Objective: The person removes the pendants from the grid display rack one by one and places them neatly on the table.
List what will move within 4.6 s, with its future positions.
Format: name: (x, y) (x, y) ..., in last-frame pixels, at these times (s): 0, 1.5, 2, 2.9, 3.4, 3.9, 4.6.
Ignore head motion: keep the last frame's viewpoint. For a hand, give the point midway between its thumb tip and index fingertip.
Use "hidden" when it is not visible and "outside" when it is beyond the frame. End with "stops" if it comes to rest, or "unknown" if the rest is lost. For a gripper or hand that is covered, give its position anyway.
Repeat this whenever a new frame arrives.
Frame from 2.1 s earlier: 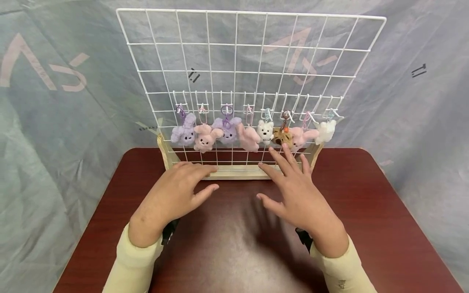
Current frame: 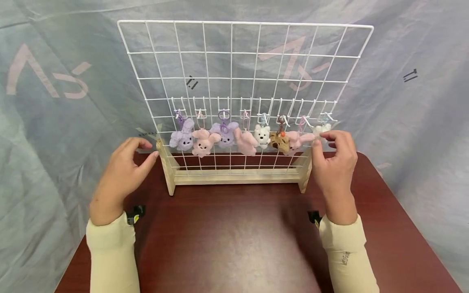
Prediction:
white plush bear pendant: (321, 132) (324, 133) (323, 132) (323, 135) (321, 140) (320, 144) (319, 147)
left hand: (153, 150) (160, 126) (162, 131) (161, 134) stops
right hand: (323, 137) (326, 127) (323, 127) (325, 126) (327, 128) (327, 131) (329, 133)

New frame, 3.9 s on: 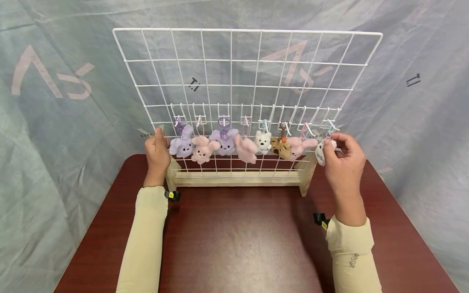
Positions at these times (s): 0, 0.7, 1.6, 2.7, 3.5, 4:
white plush bear pendant: (322, 151) (321, 155) (306, 167) (294, 188) (294, 209) (292, 218)
right hand: (330, 138) (331, 141) (307, 156) (289, 177) (286, 193) (287, 203)

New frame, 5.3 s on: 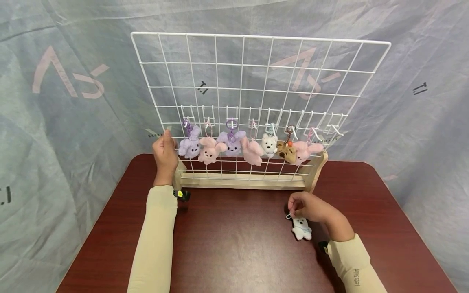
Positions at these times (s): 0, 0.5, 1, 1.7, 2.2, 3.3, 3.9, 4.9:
pink plush bunny pendant: (303, 151) (303, 151) (303, 151) (303, 151) (301, 151) (297, 156) (296, 162) (298, 168)
right hand: (294, 214) (291, 211) (295, 177) (300, 162) (297, 159) (298, 152) (298, 147) (302, 147)

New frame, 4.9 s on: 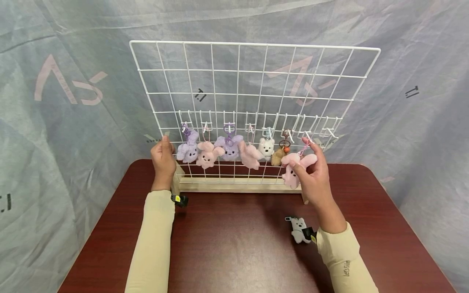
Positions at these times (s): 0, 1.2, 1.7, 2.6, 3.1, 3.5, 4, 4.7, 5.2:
pink plush bunny pendant: (295, 170) (300, 171) (301, 171) (297, 174) (295, 177) (295, 182) (291, 185) (284, 191) (282, 193)
right hand: (298, 150) (304, 152) (304, 153) (298, 163) (297, 165) (297, 169) (293, 174) (283, 183) (281, 185)

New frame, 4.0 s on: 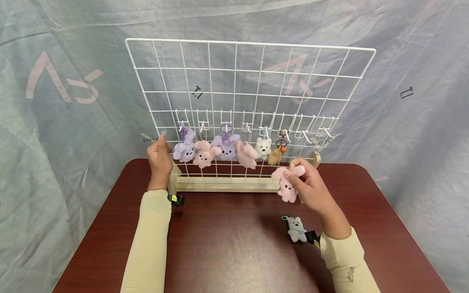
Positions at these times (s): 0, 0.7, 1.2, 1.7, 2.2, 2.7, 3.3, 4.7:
pink plush bunny pendant: (288, 185) (281, 191) (279, 192) (278, 194) (277, 198) (276, 204) (276, 212) (278, 227)
right hand: (289, 174) (280, 182) (277, 184) (275, 187) (273, 193) (271, 200) (273, 204) (271, 214)

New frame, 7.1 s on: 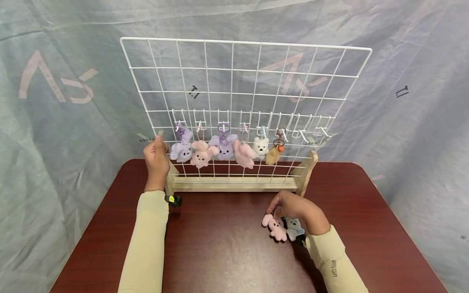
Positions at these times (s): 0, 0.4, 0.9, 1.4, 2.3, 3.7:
right hand: (272, 216) (269, 208) (263, 190) (269, 170) (279, 157) (275, 147)

